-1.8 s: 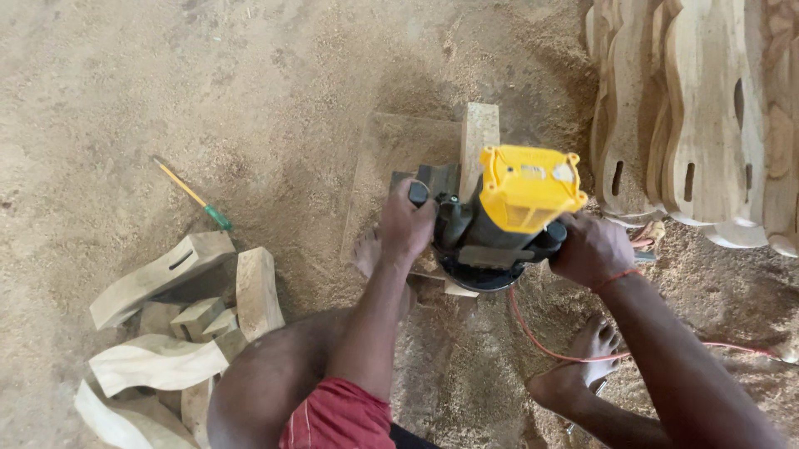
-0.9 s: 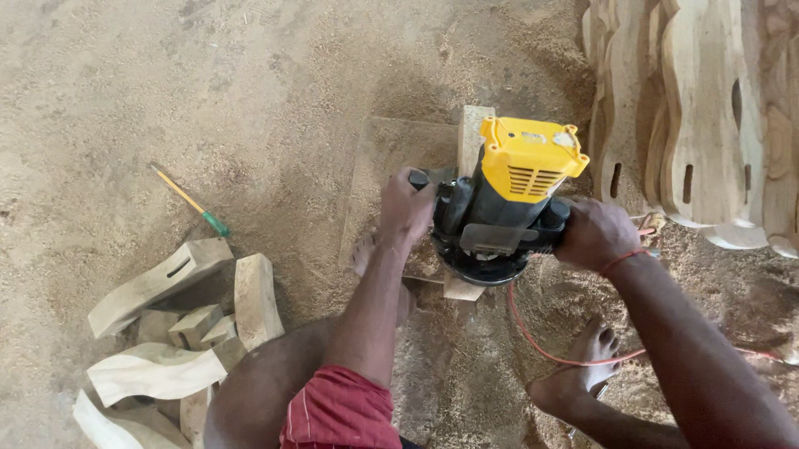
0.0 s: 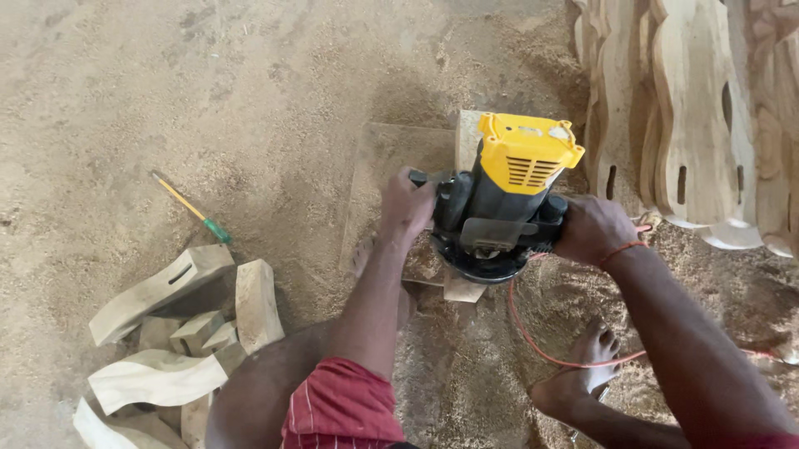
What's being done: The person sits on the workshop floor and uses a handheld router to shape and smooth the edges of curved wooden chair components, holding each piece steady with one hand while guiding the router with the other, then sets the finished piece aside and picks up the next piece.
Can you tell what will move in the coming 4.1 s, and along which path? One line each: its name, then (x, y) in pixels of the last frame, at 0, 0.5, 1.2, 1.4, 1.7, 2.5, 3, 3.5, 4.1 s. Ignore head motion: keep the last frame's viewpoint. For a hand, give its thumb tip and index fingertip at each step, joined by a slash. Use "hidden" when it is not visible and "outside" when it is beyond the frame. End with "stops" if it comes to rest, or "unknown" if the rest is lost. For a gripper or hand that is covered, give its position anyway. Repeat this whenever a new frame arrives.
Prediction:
yellow and black handheld router: (506, 197) (498, 214) (507, 191) (508, 187) (500, 217) (510, 185) (502, 229) (510, 187) (514, 191)
left hand: (432, 186)/(432, 187) (427, 202)/(429, 197) (432, 182)/(431, 185) (432, 178)/(430, 181) (429, 202)/(431, 194) (437, 175)/(429, 180) (429, 214)/(429, 203) (432, 176)/(426, 176) (435, 182)/(431, 179)
right hand: (548, 233)/(557, 221) (547, 237)/(549, 223) (547, 231)/(556, 215) (551, 230)/(559, 215) (551, 239)/(551, 220) (549, 229)/(563, 214) (552, 247)/(551, 242) (553, 225)/(564, 216) (554, 228)/(556, 211)

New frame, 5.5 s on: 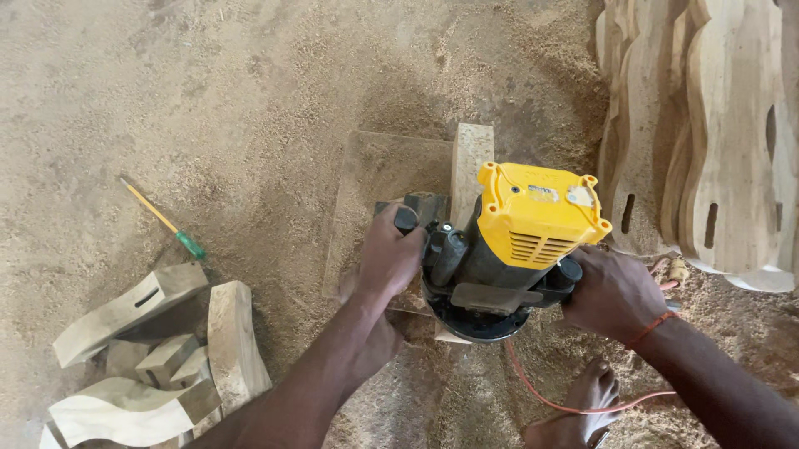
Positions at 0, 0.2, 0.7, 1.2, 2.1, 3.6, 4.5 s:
yellow and black handheld router: (512, 247) (511, 255) (506, 275) (518, 244) (514, 264) (509, 279) (522, 253)
left hand: (419, 231)/(422, 219) (418, 242)/(419, 221) (420, 254)/(410, 241) (419, 232)/(420, 229) (418, 245)/(414, 236) (419, 252)/(413, 244) (425, 232)/(421, 230)
right hand: (564, 290)/(564, 271) (563, 294)/(559, 273) (559, 308)/(555, 287) (568, 287)/(566, 269) (567, 302)/(574, 284) (558, 309)/(561, 294) (571, 288)/(571, 280)

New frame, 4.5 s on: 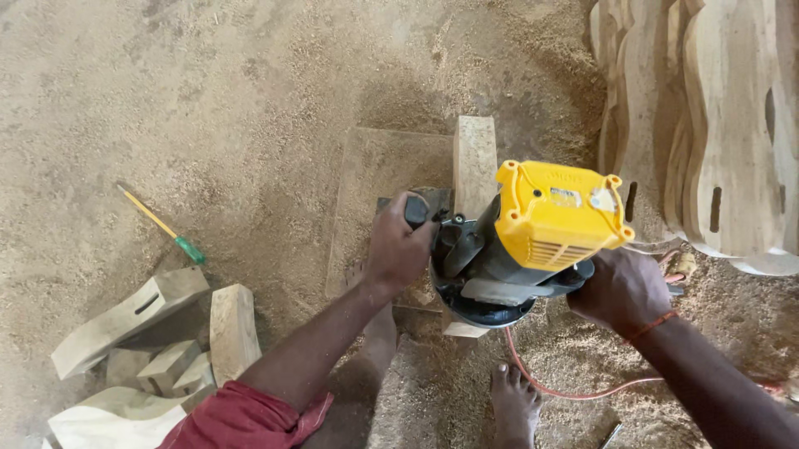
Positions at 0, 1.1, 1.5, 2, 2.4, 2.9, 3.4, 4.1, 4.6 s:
yellow and black handheld router: (527, 242) (522, 224) (527, 228) (521, 243) (511, 259) (522, 227) (515, 258) (510, 248) (518, 217)
left hand: (428, 223)/(424, 221) (423, 209)/(419, 203) (425, 213)/(422, 211) (426, 222)/(420, 220) (422, 231)/(417, 222) (426, 209)/(424, 208) (422, 235)/(418, 220) (421, 228)/(418, 219) (431, 199)/(422, 201)
right hand: (578, 276)/(577, 268) (579, 261)/(575, 246) (578, 266)/(571, 255) (578, 276)/(580, 274) (573, 283)/(568, 275) (577, 264)/(575, 251) (564, 282)/(564, 274) (567, 275)/(565, 261) (573, 256)/(569, 236)

